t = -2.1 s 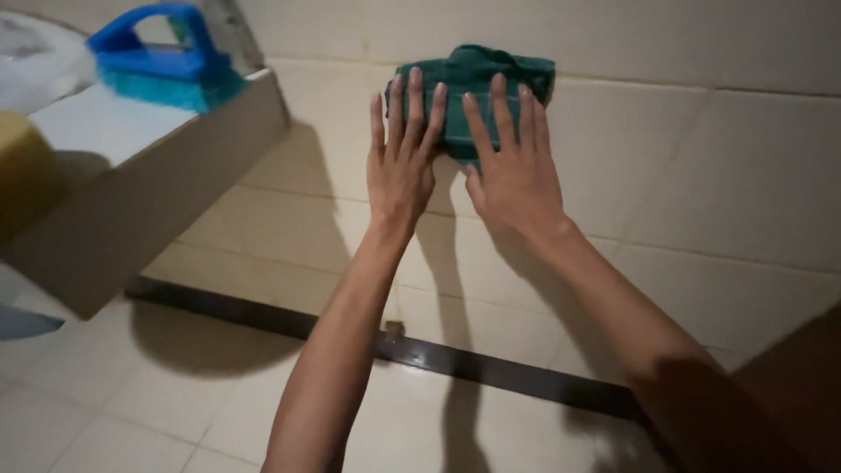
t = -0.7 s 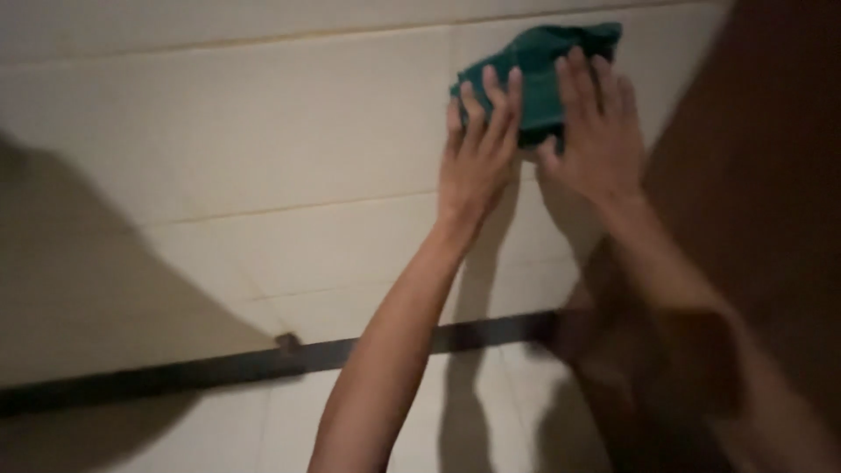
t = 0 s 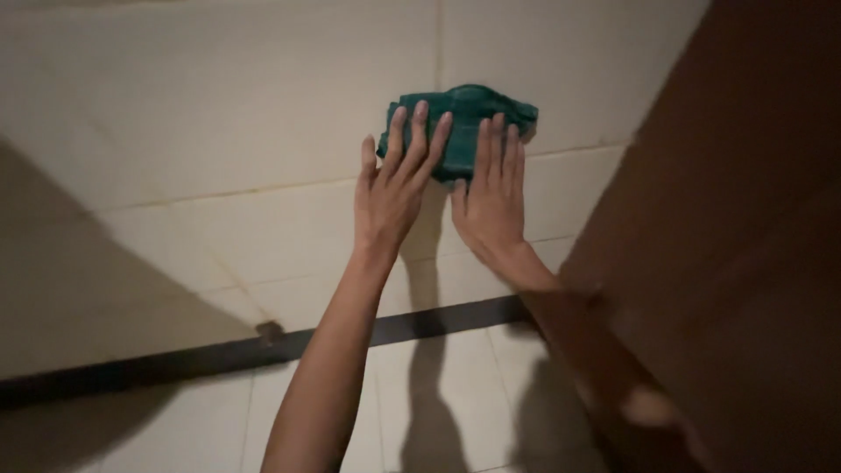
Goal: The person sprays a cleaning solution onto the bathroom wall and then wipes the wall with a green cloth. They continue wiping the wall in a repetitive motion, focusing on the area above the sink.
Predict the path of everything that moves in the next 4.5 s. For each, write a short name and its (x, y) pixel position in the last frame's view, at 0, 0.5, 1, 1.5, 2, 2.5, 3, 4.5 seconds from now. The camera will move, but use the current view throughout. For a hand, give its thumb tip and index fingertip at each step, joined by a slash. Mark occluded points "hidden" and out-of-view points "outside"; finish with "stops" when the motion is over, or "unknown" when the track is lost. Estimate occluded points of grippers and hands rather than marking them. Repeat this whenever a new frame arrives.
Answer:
green cloth: (460, 130) (313, 190) (252, 270) (363, 245) (521, 227) (508, 266) (423, 284) (461, 301)
left hand: (407, 160)/(446, 117) (265, 244)/(273, 186) (241, 307)/(221, 274) (323, 291)/(333, 242) (490, 256)/(504, 224) (478, 290)/(495, 260) (379, 309)/(401, 280) (437, 323)/(444, 303)
right hand: (465, 184)/(491, 124) (331, 244)/(332, 179) (288, 308)/(243, 273) (396, 282)/(371, 236) (526, 258)/(536, 210) (502, 303)/(524, 260) (424, 340)/(433, 281) (489, 335)/(471, 301)

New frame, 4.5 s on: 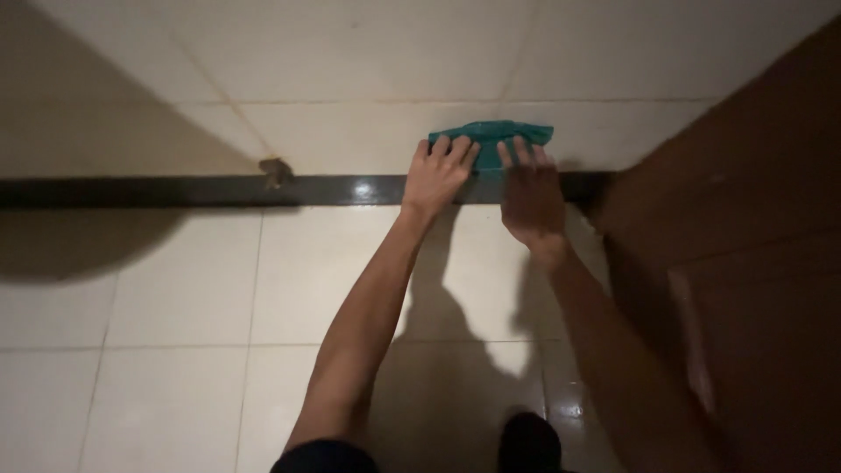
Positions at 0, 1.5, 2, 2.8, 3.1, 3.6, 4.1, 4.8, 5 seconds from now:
green cloth: (490, 143) outside outside outside (440, 53) (443, 61) (435, 64) (432, 38) (441, 45)
left hand: (461, 163)/(472, 142) outside outside (406, 50)/outside (391, 93)/(407, 33) (400, 94)/(410, 48) (390, 92)/(398, 66) (396, 55)/(405, 40) (399, 74)/(417, 8)
right hand: (512, 185)/(501, 145) outside outside (438, 63)/outside (448, 108)/(468, 37) (459, 121)/(464, 52) (454, 115)/(455, 58) (457, 103)/(474, 14) (470, 98)/(475, 27)

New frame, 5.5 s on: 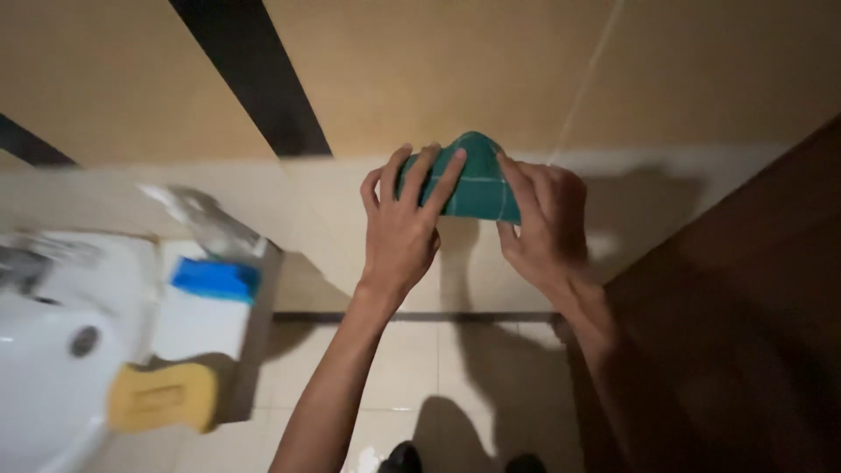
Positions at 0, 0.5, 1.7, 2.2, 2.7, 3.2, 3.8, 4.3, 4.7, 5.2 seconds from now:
green cloth: (468, 180) (435, 89) (236, 157) (98, 372) outside outside outside (213, 462) (211, 468) outside
left hand: (418, 218)/(458, 152) (376, 137)/(401, 56) (189, 224)/(159, 155) (58, 451)/(6, 411) outside outside outside outside outside outside
right hand: (506, 216)/(501, 160) (477, 134)/(465, 55) (302, 187)/(252, 109) (167, 368)/(81, 332) outside/(125, 467) outside/(205, 459) outside/(192, 471) (227, 472)/(200, 460) outside/(197, 465) outside/(176, 472)

